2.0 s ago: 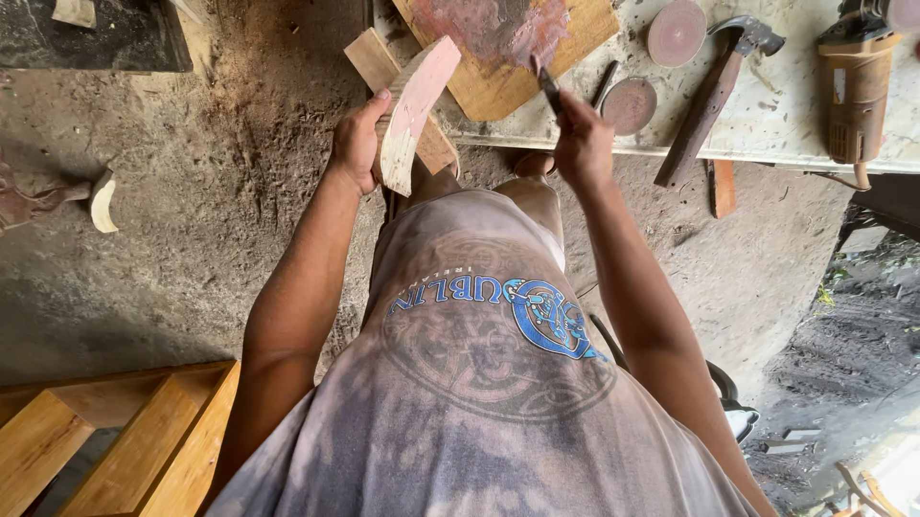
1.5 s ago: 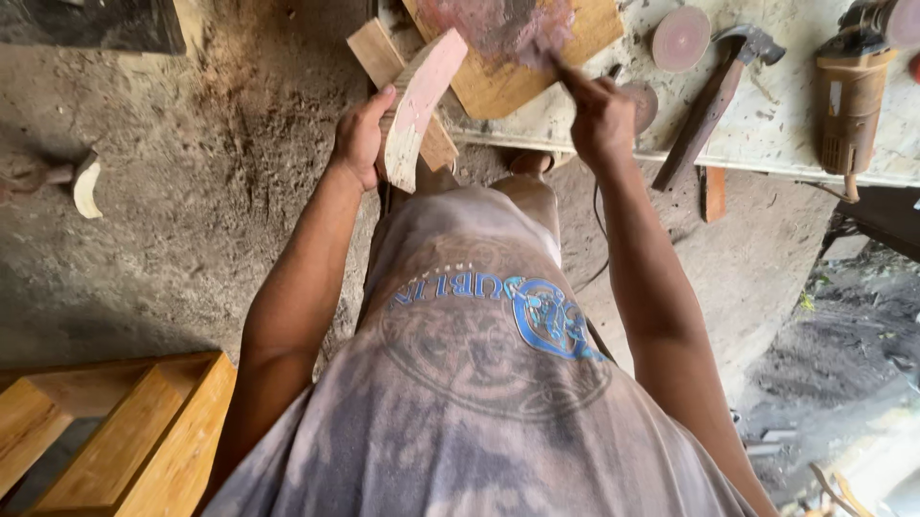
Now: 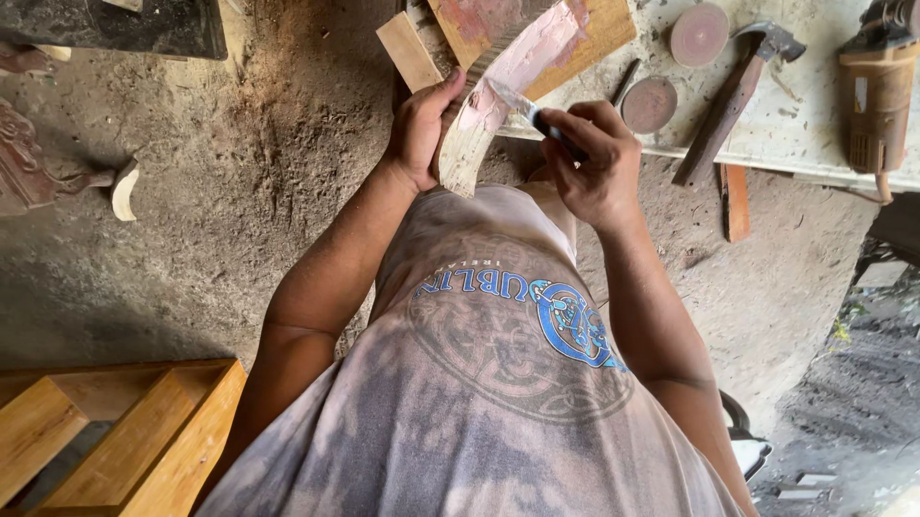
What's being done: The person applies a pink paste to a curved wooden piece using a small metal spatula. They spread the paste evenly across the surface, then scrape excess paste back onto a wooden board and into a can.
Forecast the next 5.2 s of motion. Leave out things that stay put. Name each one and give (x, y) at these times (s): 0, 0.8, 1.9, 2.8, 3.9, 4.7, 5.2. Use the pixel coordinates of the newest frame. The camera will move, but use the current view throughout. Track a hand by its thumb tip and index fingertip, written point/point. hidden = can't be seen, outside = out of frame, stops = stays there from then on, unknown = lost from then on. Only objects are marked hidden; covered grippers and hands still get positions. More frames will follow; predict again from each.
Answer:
curved wooden piece: (493, 89) (495, 78) (500, 76) (502, 78) (499, 74) (520, 77) (514, 75)
small metal spatula with black handle: (533, 115) (530, 140) (521, 146) (531, 153) (526, 159) (533, 142) (509, 174)
left hand: (451, 67)/(486, 80) (456, 52)/(499, 60) (458, 58)/(492, 71) (465, 45)/(472, 80) (466, 39)/(490, 64) (480, 56)/(507, 67) (483, 50)/(514, 62)
right hand: (549, 137)/(542, 112) (542, 168)/(535, 143) (529, 167)/(531, 137) (545, 173)/(539, 151) (541, 180)/(533, 154) (542, 165)/(543, 133) (527, 192)/(513, 165)

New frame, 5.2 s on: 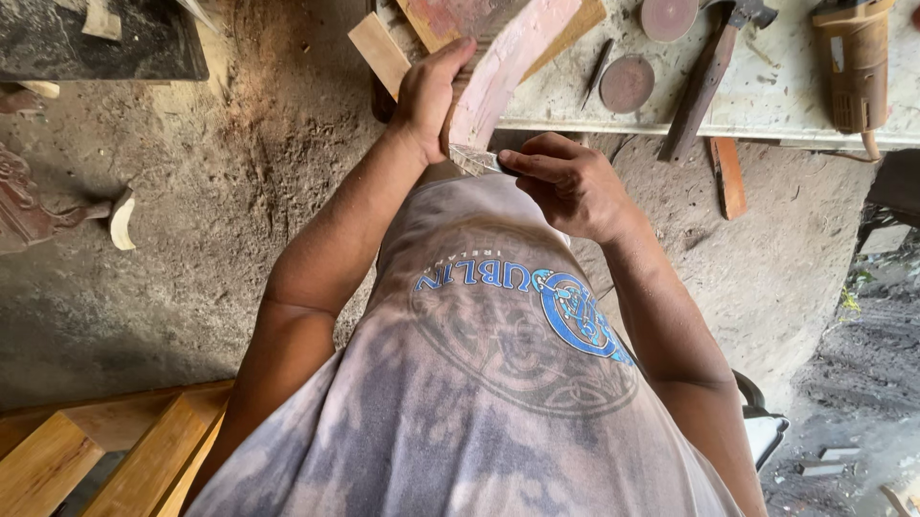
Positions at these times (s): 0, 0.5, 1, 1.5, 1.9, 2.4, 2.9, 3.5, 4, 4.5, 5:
small metal spatula with black handle: (497, 164) (520, 137) (509, 151) (555, 92) (560, 112) (574, 84) (595, 75) (574, 92) (549, 122) (556, 103) (532, 118)
left hand: (462, 42)/(494, 52) (455, 33)/(492, 41) (459, 31)/(491, 43) (468, 41)/(516, 52) (457, 41)/(513, 40) (465, 43)/(518, 49) (468, 46)/(524, 53) (432, 28)/(471, 46) (444, 39)/(468, 66) (468, 55)/(469, 86) (465, 55)/(480, 83)
right hand: (517, 180)/(500, 154) (535, 156)/(531, 129) (537, 173)/(527, 149) (560, 138)/(567, 95) (568, 149)/(579, 110) (579, 116)/(574, 82) (596, 108)/(611, 69) (589, 112)/(588, 78) (566, 136)/(563, 104) (567, 138)/(561, 108) (553, 146)/(540, 124)

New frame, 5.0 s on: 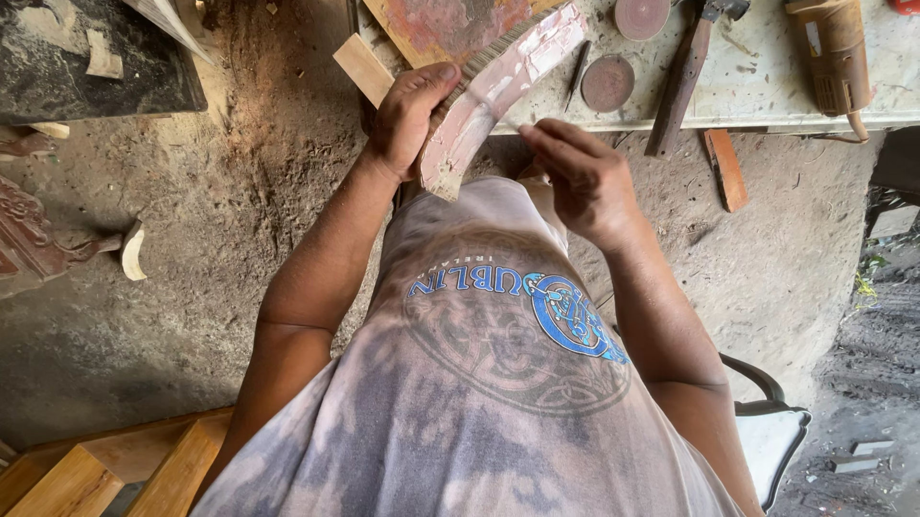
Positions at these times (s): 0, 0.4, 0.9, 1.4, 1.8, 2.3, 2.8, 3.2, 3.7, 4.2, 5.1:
curved wooden piece: (487, 89) (487, 93) (491, 87) (489, 81) (475, 76) (463, 72) (467, 74) (473, 76) (476, 72) (480, 76) (455, 84)
small metal spatula with black handle: (515, 128) (531, 123) (532, 145) (533, 155) (520, 167) (510, 155) (497, 162) (500, 160) (500, 158) (544, 95) (567, 128)
left hand: (448, 74)/(464, 98) (451, 74)/(463, 101) (453, 70)/(471, 93) (453, 60)/(482, 78) (438, 43)/(472, 48) (421, 48)/(460, 41) (426, 39)/(455, 35) (438, 49)/(468, 59) (439, 46)/(464, 57) (443, 54)/(485, 54) (420, 65)/(467, 55)
right hand: (537, 153)/(523, 133) (549, 142)/(538, 123) (536, 164)/(524, 141) (548, 158)/(538, 142) (535, 185)/(528, 166) (530, 177)/(521, 153) (514, 186)/(509, 162) (526, 179)/(515, 156) (516, 181)/(510, 163) (549, 129)/(556, 92) (567, 145)/(564, 127)

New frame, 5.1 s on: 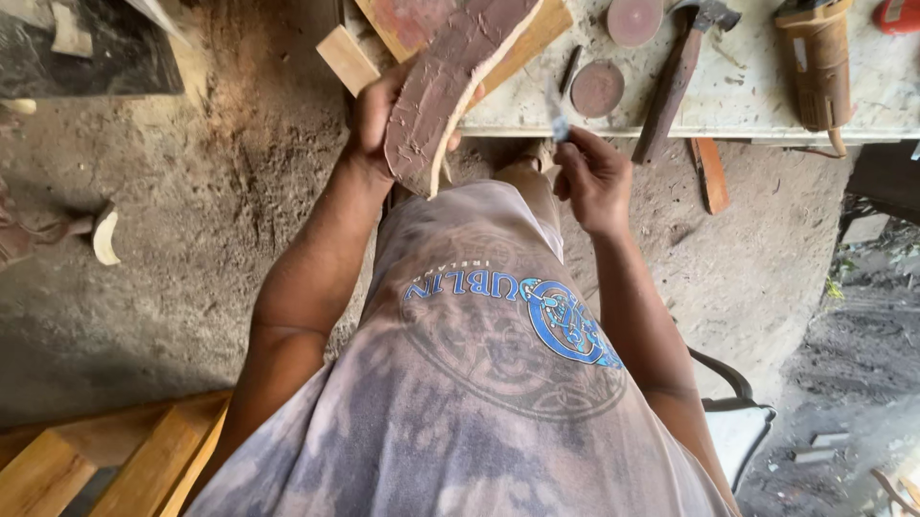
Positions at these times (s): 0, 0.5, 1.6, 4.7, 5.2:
curved wooden piece: (447, 79) (475, 86) outside hidden outside
small metal spatula with black handle: (559, 126) (577, 133) (595, 104) outside outside
left hand: (411, 58)/(459, 49) (417, 81)/(454, 85) outside unknown
right hand: (559, 144)/(556, 126) (560, 156)/(571, 144) (586, 119)/(588, 117) outside outside

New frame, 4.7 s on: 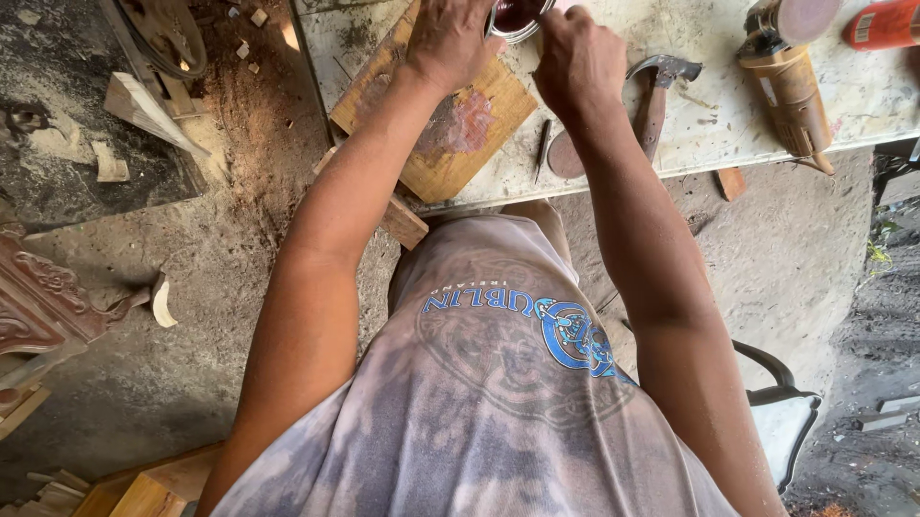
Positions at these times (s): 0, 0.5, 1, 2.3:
small metal spatula with black handle: (548, 13) (527, 39) (541, 14) (560, 11)
blue can of reddish paste: hidden (521, 11) outside outside
right hand: (572, 36)/(555, 26) (537, 49)/(535, 38) (538, 31)/(528, 41) (561, 7)/outside

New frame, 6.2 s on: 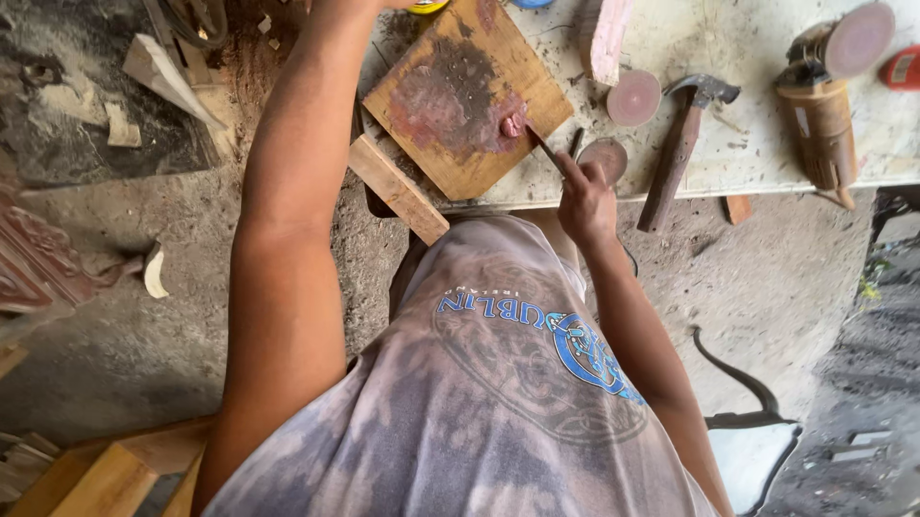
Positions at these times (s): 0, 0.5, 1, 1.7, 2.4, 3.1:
small metal spatula with black handle: (552, 155) (570, 103) (487, 22) (472, 49) (491, 57) (508, 34)
right hand: (568, 184)/(558, 155) (580, 120)/(575, 89) (522, 50)/(499, 26) (503, 52)/(481, 46) (492, 74)/(506, 61) (505, 47)/(503, 51)

